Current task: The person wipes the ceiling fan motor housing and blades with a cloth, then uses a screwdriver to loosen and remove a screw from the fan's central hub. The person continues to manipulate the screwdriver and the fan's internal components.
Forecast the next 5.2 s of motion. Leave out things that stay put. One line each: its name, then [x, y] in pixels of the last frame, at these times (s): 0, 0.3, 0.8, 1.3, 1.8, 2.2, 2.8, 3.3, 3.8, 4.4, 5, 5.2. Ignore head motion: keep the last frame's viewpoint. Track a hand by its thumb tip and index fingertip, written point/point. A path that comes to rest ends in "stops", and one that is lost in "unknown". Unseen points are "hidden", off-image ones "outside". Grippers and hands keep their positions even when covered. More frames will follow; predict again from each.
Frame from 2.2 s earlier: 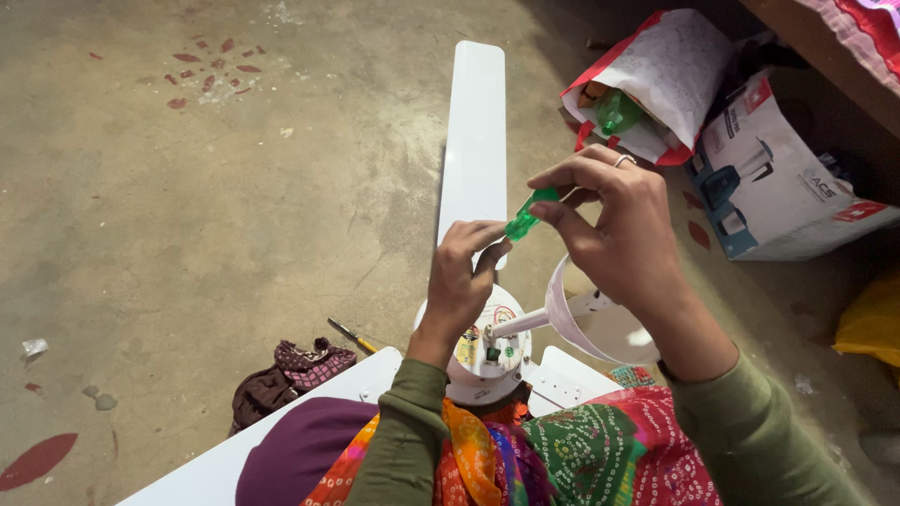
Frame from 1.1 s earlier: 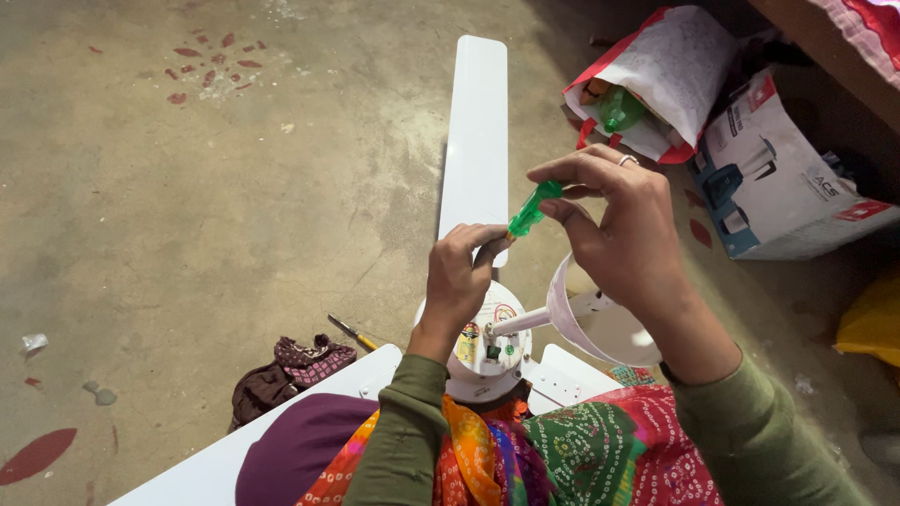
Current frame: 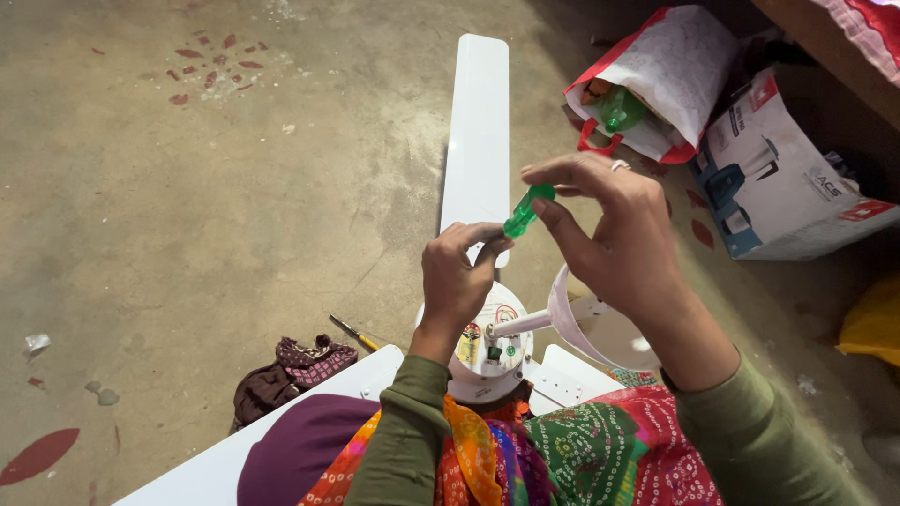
right hand: [535, 202]/[532, 176] [525, 209]/[549, 186] [534, 199]/[536, 175] [542, 204]/[531, 174] [521, 207]/[541, 169] [542, 199]/[536, 170] [526, 208]/[546, 179] [542, 196]/[533, 172] [532, 203]/[546, 179] [536, 199]/[534, 172] [551, 193]/[539, 169] [544, 195]/[531, 168]

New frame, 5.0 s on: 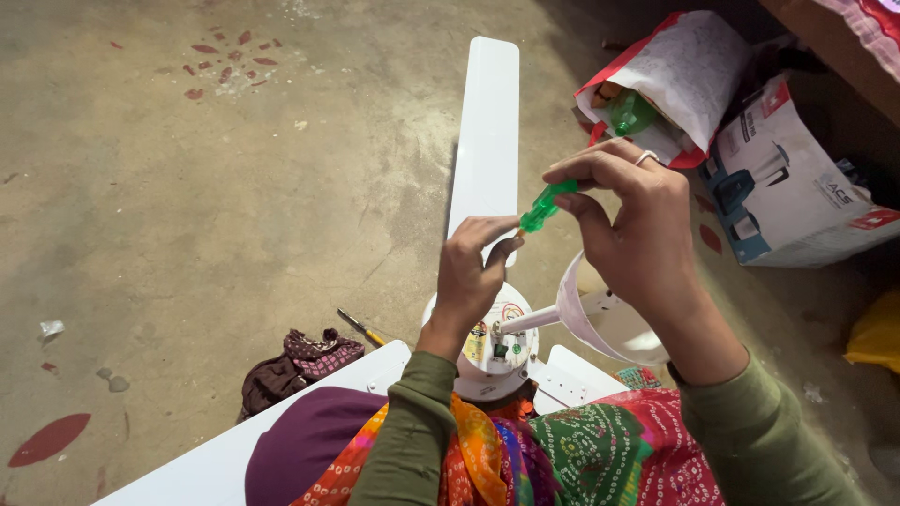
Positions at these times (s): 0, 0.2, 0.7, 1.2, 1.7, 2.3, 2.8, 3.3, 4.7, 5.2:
left hand: [518, 241]/[521, 223] [513, 238]/[514, 224] [516, 238]/[517, 219] [523, 242]/[517, 235] [517, 242]/[514, 232] [514, 237]/[520, 222] [521, 243]/[514, 237] [518, 246]/[512, 240] [517, 246]/[511, 243] [484, 261]/[485, 244]
right hand: [561, 196]/[551, 172] [555, 197]/[543, 171] [559, 197]/[545, 168] [538, 198]/[556, 168] [551, 200]/[544, 170] [567, 188]/[557, 158] [552, 195]/[556, 164] [548, 195]/[549, 167] [547, 196]/[552, 163] [571, 186]/[569, 153]

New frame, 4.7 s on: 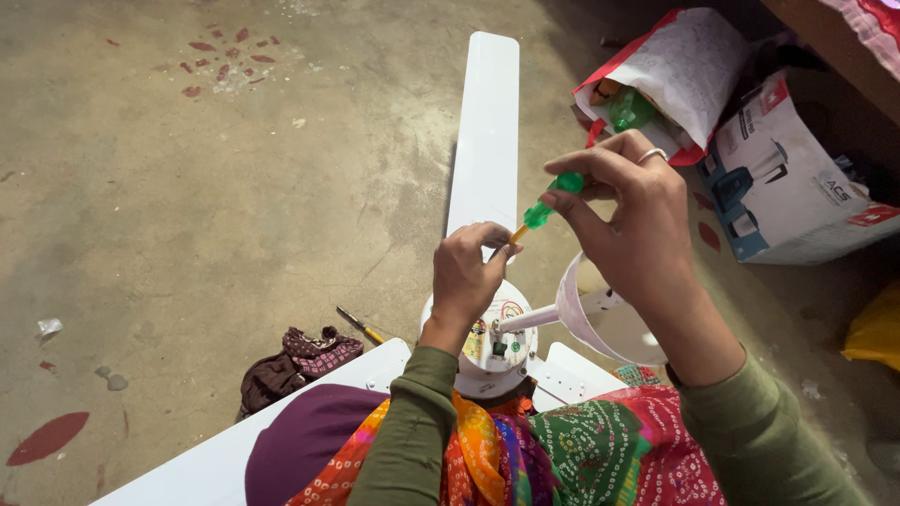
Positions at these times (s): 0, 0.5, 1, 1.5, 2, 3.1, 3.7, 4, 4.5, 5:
green-handled screwdriver with yellow shaft: [529, 224] [532, 219] [539, 214] [536, 206] [515, 212] [515, 217] [516, 215] [535, 216] [552, 217] [544, 224]
left hand: [515, 245]/[510, 242] [483, 260]/[484, 243] [456, 286]/[468, 264] [429, 260]/[402, 237] [398, 269]/[396, 255] [380, 263]/[383, 262] [370, 271]/[374, 275] [434, 234]/[436, 221] [523, 251]/[526, 235] [517, 253]/[521, 241]
right hand: [544, 194]/[548, 162] [568, 185]/[565, 151] [585, 174]/[585, 141] [604, 165]/[607, 133] [585, 173]/[589, 142] [583, 176]/[584, 146] [580, 176]/[581, 146] [585, 166]/[593, 135] [584, 171]/[593, 147] [576, 183]/[583, 160]

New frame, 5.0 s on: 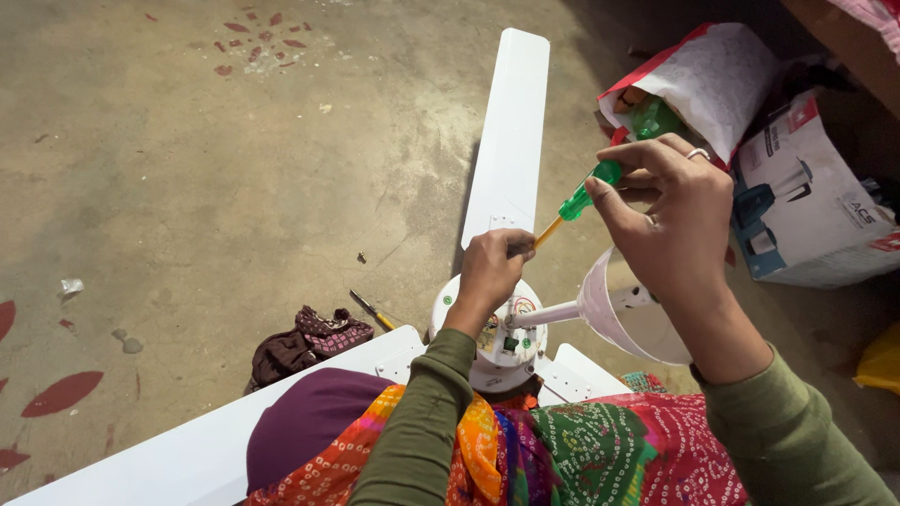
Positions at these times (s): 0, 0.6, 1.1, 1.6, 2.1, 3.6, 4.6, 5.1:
long white ceiling fan blade: [512, 138] [512, 138] [512, 138] [512, 138] [512, 138] [501, 143] [468, 141] [467, 140]
left hand: [529, 251]/[533, 240] [526, 252]/[531, 240] [522, 254]/[530, 242] [529, 254]/[531, 244] [530, 251]/[539, 240] [547, 243]/[551, 233] stops
right hand: [593, 178]/[602, 155] [590, 183]/[599, 161] [586, 181]/[597, 164] [588, 177]/[603, 162] [589, 183]/[605, 169] [584, 178]/[612, 177] [581, 183]/[604, 179] [613, 176]/[636, 183]

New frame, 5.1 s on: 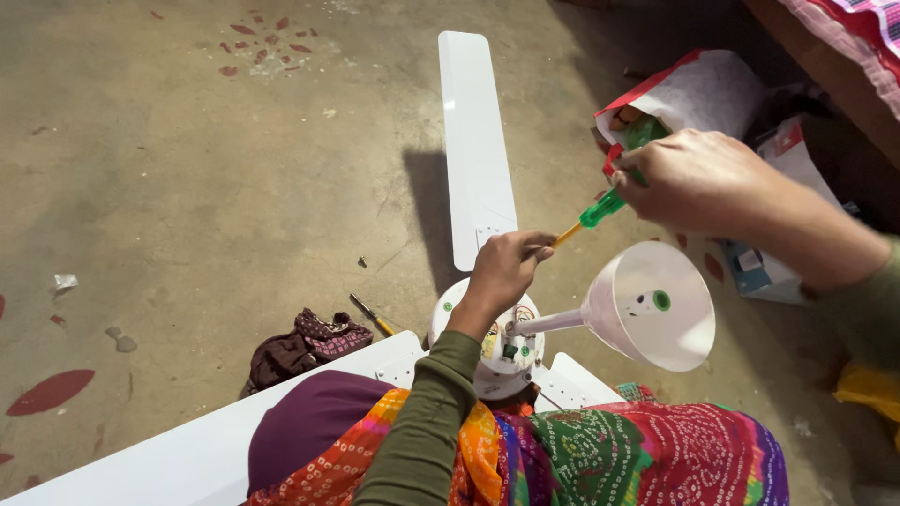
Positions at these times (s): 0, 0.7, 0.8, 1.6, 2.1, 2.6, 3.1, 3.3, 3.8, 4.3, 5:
green-handled screwdriver with yellow shaft: [577, 228] [597, 233] [602, 238] [595, 234] [601, 242] [598, 241] [606, 235] [609, 245] [597, 241] [600, 247] [606, 250]
left hand: [549, 250]/[554, 238] [534, 231]/[533, 227] [535, 231]/[534, 228] [536, 234]/[536, 230] [537, 235]/[537, 230] [537, 233]/[538, 230] [538, 234]/[538, 230] [539, 234]/[539, 231] [541, 234]/[540, 232] [541, 235]/[541, 233] [545, 241]/[544, 238]
right hand: [618, 188]/[639, 196] [630, 227]/[644, 207] [645, 234]/[655, 218] [631, 235]/[643, 212] [621, 229]/[654, 240] [629, 241]/[648, 225] [645, 234]/[658, 220] [633, 230]/[673, 235] [617, 238]/[640, 222] [649, 243]/[629, 221] [632, 247]/[638, 231]

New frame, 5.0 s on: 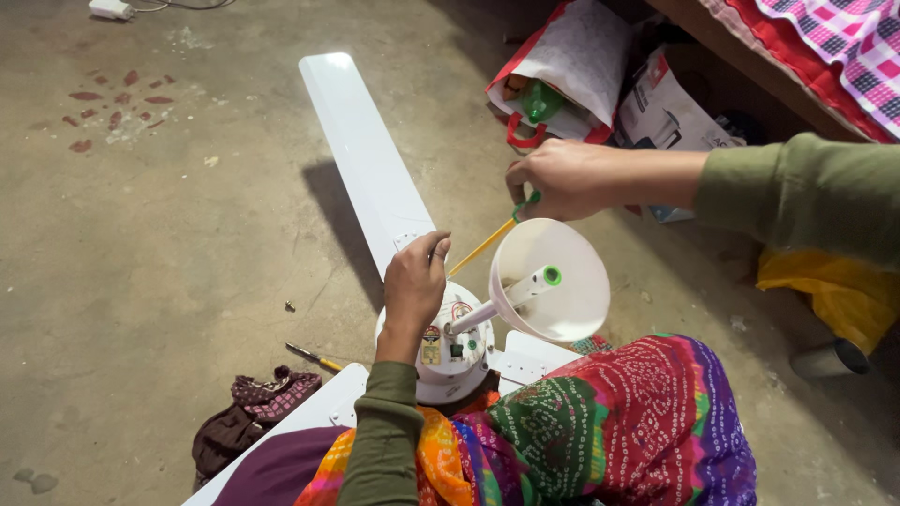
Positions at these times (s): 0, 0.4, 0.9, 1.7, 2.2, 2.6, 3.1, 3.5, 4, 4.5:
green-handled screwdriver with yellow shaft: [502, 231] [486, 233] [513, 176] [506, 203] [497, 219] [491, 233] [501, 230] [502, 236] stops
left hand: [446, 238]/[447, 233] [455, 234]/[455, 226] [537, 173]/[521, 164] [529, 194]/[540, 169] [519, 201]/[533, 179] [511, 208]/[526, 190] [515, 211]/[521, 195] [517, 211]/[538, 193] [523, 220]/[534, 202] [521, 231]/[550, 209]
right hand: [523, 221]/[526, 203] [497, 210]/[514, 201] [506, 178]/[491, 175] [485, 225]/[473, 205] [483, 225]/[472, 209] [484, 232]/[474, 212] [489, 239]/[485, 211] [490, 229]/[486, 219] [487, 239]/[490, 215] [482, 242]/[487, 225]

